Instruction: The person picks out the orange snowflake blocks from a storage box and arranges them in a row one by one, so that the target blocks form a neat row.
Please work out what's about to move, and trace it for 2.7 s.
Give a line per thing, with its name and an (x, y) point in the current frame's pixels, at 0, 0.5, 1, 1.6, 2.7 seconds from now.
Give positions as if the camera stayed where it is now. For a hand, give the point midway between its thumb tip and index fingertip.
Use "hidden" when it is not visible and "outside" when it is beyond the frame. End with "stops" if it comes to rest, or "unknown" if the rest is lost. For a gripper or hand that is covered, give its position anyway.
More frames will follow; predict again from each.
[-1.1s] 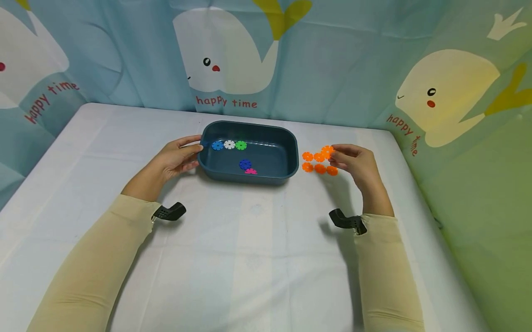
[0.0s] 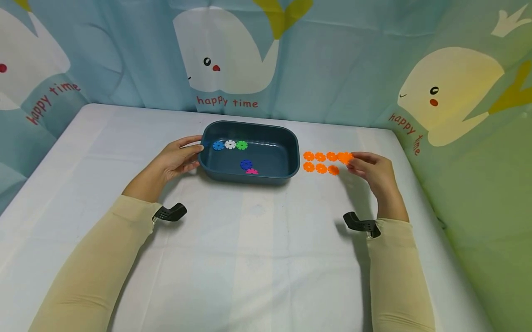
orange snowflake block: (347, 159) (347, 162) (347, 166) (346, 169) (345, 171)

